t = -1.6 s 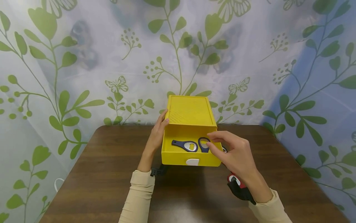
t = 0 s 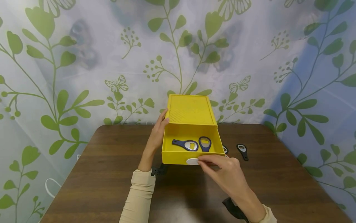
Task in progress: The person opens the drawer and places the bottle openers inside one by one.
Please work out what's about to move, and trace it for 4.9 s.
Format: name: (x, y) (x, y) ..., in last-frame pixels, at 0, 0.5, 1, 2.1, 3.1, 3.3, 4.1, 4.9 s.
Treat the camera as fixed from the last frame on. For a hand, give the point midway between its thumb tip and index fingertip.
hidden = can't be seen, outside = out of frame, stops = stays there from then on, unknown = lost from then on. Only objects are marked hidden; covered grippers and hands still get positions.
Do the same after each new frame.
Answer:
yellow drawer with white handle: (192, 157) (192, 154) (192, 149) (191, 140) (190, 132) stops
right hand: (201, 164) (201, 161) (200, 154) (198, 144) (196, 134) (196, 133) (198, 137) (194, 147)

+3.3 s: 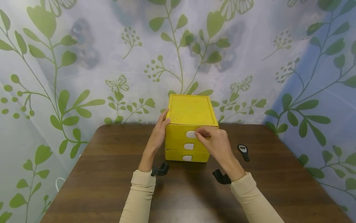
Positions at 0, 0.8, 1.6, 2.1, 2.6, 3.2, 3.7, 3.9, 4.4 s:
yellow drawer with white handle: (189, 145) (189, 145) (189, 146) (189, 148) (190, 152) (191, 154) (191, 155) (191, 156) (191, 158)
right hand: (198, 134) (199, 138) (195, 148) (196, 150) (196, 156) (198, 161) (198, 164) (199, 166) (200, 170)

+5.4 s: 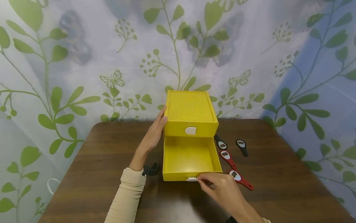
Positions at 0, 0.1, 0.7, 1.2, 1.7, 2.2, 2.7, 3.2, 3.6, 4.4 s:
right hand: (201, 183) (202, 187) (201, 191) (201, 181) (209, 159) (222, 143) (236, 132) (242, 131) (244, 132) (247, 142)

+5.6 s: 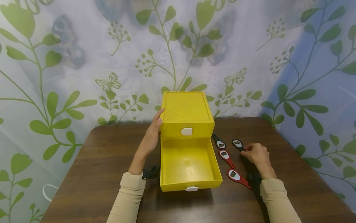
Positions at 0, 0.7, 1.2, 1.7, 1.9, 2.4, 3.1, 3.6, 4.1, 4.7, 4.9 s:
black bottle opener: (239, 146) (236, 140) (235, 133) (235, 128) (235, 127) (233, 125) (217, 132) (201, 143) (188, 155) (182, 169) (182, 168)
right hand: (247, 152) (245, 145) (245, 140) (246, 135) (245, 134) (243, 133) (229, 141) (213, 151) (200, 161) (195, 163) (195, 164)

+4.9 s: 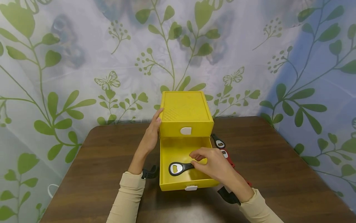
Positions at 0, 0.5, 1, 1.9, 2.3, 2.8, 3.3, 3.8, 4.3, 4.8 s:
right hand: (194, 162) (199, 155) (207, 145) (221, 135) (224, 135) (225, 137) (225, 139) (225, 141) stops

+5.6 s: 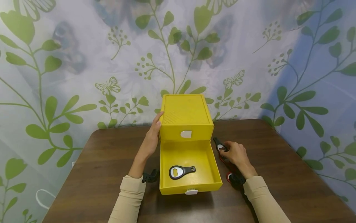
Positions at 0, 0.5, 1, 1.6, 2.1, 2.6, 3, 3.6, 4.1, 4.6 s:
black bottle opener: (219, 145) (220, 144) (220, 142) (220, 136) (222, 132) (224, 128) (225, 126) (216, 131) (204, 142) (198, 152)
right hand: (225, 148) (226, 146) (226, 144) (227, 139) (228, 135) (231, 132) (231, 131) (224, 138) (213, 148) (207, 157)

